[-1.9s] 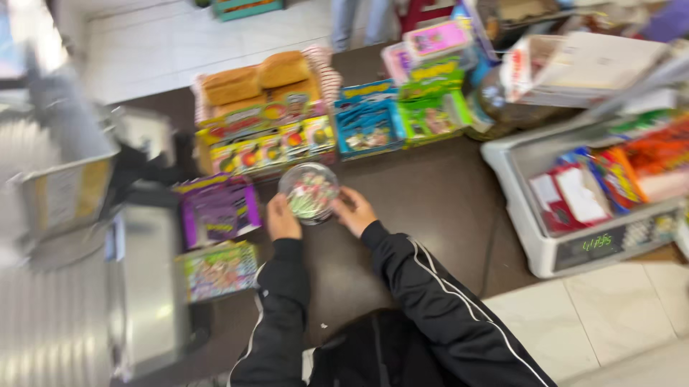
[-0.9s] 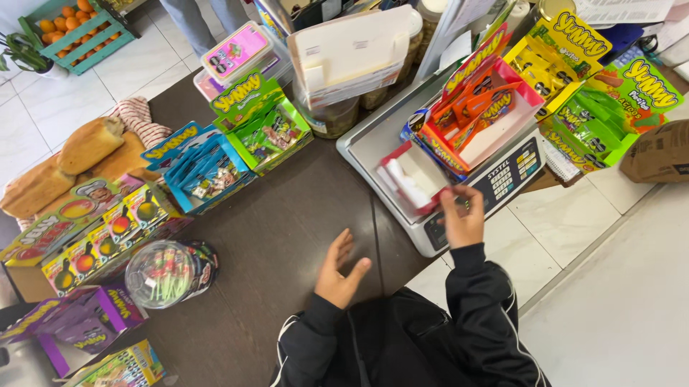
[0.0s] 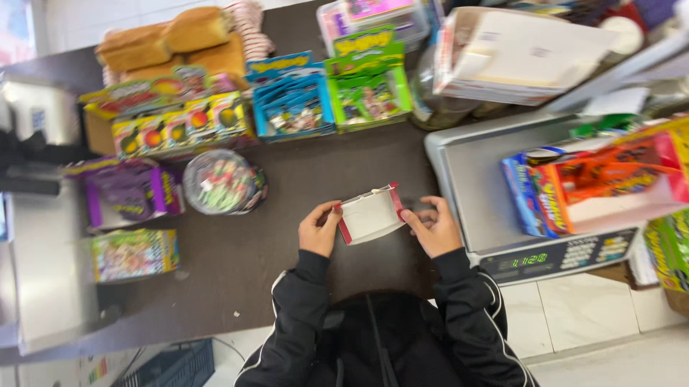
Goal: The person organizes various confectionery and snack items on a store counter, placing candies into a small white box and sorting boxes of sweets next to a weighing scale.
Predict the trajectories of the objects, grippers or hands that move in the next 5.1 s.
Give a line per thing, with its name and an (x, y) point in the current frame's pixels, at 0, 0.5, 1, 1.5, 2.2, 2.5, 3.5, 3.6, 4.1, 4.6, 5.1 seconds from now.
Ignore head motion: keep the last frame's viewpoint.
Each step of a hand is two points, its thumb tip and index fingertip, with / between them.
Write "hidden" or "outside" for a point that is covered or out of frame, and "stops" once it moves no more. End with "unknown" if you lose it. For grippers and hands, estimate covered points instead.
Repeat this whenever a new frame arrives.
small red and white cardboard box: (369, 214) (328, 202) (309, 203) (309, 203) (309, 203) (309, 203) (315, 202) (319, 204) (305, 202) (300, 209) (302, 203)
handful of small wrapped candies: (129, 256) (129, 256) (129, 256) (142, 257) (138, 256) (149, 250) (310, 216) (315, 215) (307, 206) (301, 207) (287, 223)
left hand: (340, 208)/(338, 202) (283, 235)/(281, 224) (139, 274)/(103, 262) (153, 260)/(138, 244) (144, 263)/(128, 244) (150, 262)/(139, 244) (310, 223)/(307, 210) (313, 225)/(310, 211) (310, 226)/(304, 212) (280, 235)/(272, 220) (293, 236)/(286, 217)
right hand: (402, 212)/(421, 202) (348, 209)/(357, 202) (222, 255)/(227, 247) (157, 264)/(125, 244) (152, 260)/(135, 247) (142, 263)/(132, 244) (325, 214)/(323, 204) (326, 213)/(327, 200) (303, 199)/(309, 191) (302, 214)/(308, 201) (291, 223)/(296, 215)

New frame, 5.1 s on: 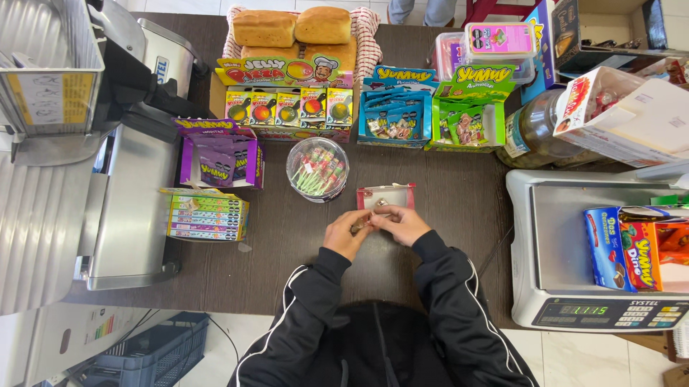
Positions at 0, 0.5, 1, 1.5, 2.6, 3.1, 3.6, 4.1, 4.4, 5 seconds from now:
handful of small wrapped candies: (376, 216) (390, 200) (376, 201) (376, 203) (372, 205) (375, 200) (380, 202) stops
left hand: (372, 229)/(371, 210) (379, 219)/(383, 196) (374, 219)/(367, 205) (374, 220)/(367, 205) (376, 221)/(368, 205) (376, 221)/(369, 206) (374, 219)/(367, 206) (374, 219)/(367, 205) (378, 219)/(372, 209) (379, 219)/(374, 212)
right hand: (373, 217)/(374, 211) (393, 205)/(400, 195) (373, 209)/(370, 192) (387, 212)/(384, 197) (373, 213)/(368, 202) (371, 206)/(371, 193) (394, 209)/(392, 201) (403, 205)/(398, 194) (410, 206)/(403, 198) (402, 205)/(401, 202)

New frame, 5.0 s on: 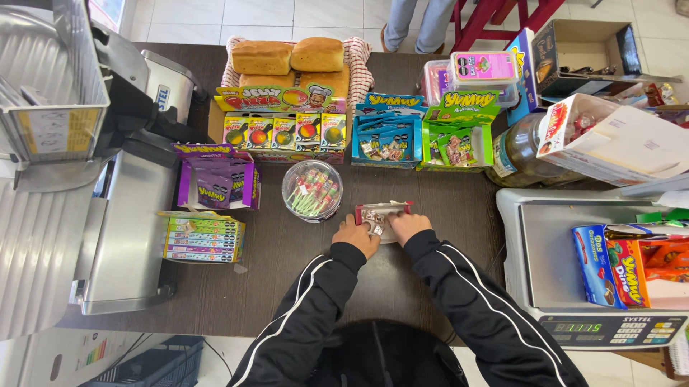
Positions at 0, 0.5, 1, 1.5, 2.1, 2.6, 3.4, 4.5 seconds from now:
left hand: (373, 238)/(369, 231) (372, 239)/(373, 231) (374, 242)/(375, 230) (376, 244)/(375, 231) (376, 241)/(366, 230) (379, 233)/(367, 234) (357, 238)/(351, 232) (277, 262)/(270, 261)
right hand: (396, 225)/(395, 221) (376, 238)/(384, 231) (399, 229)/(397, 234) (396, 223)/(397, 225) (390, 234)/(387, 234) (408, 247)/(399, 236) (368, 234)/(363, 225) (371, 244)/(374, 237)

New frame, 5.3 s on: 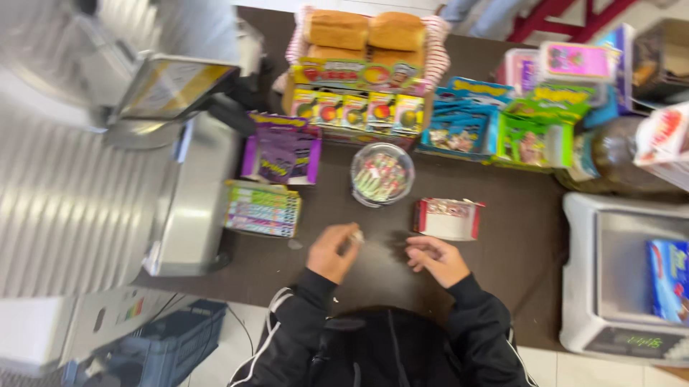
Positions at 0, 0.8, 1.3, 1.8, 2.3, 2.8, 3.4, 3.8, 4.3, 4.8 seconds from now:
small red and white cardboard box: (448, 219) (448, 219) (448, 219) (448, 219) (448, 219) (448, 219) (441, 210) (441, 210) (442, 209) (432, 203)
small wrapped candy: (357, 236) (421, 216) (429, 212) (433, 211) (433, 211) (433, 211) hidden hidden hidden hidden
few small silver-wrapped candies: (461, 140) (461, 140) (461, 140) (461, 140) (468, 133) (477, 126) (428, 211) (434, 212) (436, 212) hidden
left hand: (358, 241)/(358, 229) (423, 245)/(417, 228) (426, 245)/(423, 227) (443, 231)/(440, 221) (425, 237)/(424, 227) (427, 235)/(426, 228) (428, 238)/(424, 223) (432, 238)/(427, 222) (425, 221)/(431, 213) (421, 215)/(421, 214)
right hand: (410, 251)/(408, 241) (422, 219)/(424, 216) (437, 211)/(438, 210) (454, 144)/(450, 136) (450, 144)/(451, 136) (466, 133)/(473, 118) (433, 221)/(432, 210) (443, 220)/(443, 201) (464, 211)/(464, 206) (448, 215)/(442, 205)

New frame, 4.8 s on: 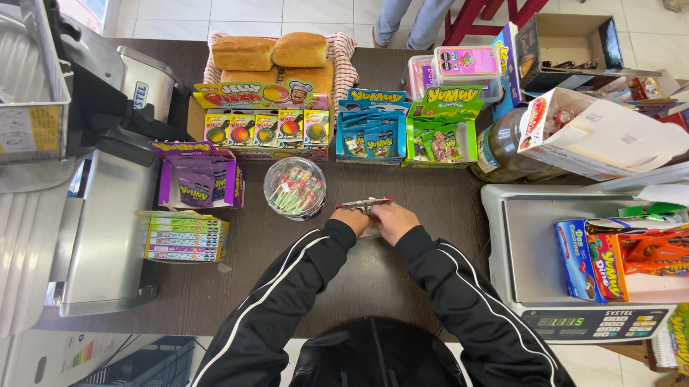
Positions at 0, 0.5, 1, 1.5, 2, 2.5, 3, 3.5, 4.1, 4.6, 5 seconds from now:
left hand: (358, 227)/(358, 226) (359, 221)/(362, 225) (359, 227)/(364, 225) (363, 232)/(367, 224) (375, 229)/(374, 225) (379, 216)/(380, 218) (375, 224)/(375, 213) (369, 229)/(368, 229) (346, 221)/(351, 215) (362, 150)/(366, 149) (365, 145)/(365, 145)
right hand: (378, 225)/(371, 215) (377, 223)/(377, 216) (381, 228)/(384, 227) (379, 228)/(375, 226) (390, 213)/(385, 210) (384, 221)/(392, 208) (383, 220)/(392, 209) (383, 226)/(392, 212) (397, 205)/(404, 200) (384, 156)/(375, 154) (370, 159)/(373, 159)

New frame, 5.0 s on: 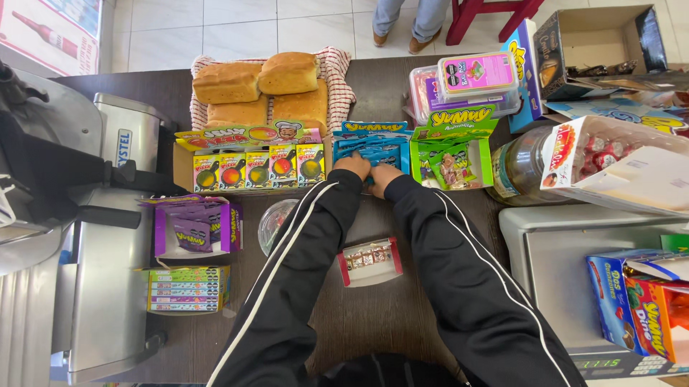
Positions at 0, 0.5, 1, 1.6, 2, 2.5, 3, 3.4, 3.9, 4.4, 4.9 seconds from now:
small bunch of wrapped candies: hidden hidden (402, 218) (355, 257) (353, 255) (353, 259) (354, 259) (357, 259) (356, 258) (359, 267) (361, 259)
left hand: (361, 164)/(362, 163) (358, 165)/(362, 158) (362, 218)/(359, 201) (344, 284)/(346, 268) (348, 285)/(351, 270) (347, 288)/(349, 271) (348, 288)/(351, 271) (348, 288)/(352, 270) (346, 290)/(348, 271) (360, 286)/(354, 260) (355, 284)/(351, 268)
right hand: (365, 184)/(370, 181) (368, 185)/(370, 177) (399, 219)/(402, 207) (356, 263)/(349, 258) (354, 264)/(349, 261) (354, 266)/(355, 261) (357, 268)/(360, 263) (366, 267)/(368, 262) (360, 263)/(359, 259) (364, 269)/(367, 259) (371, 264)/(370, 259)

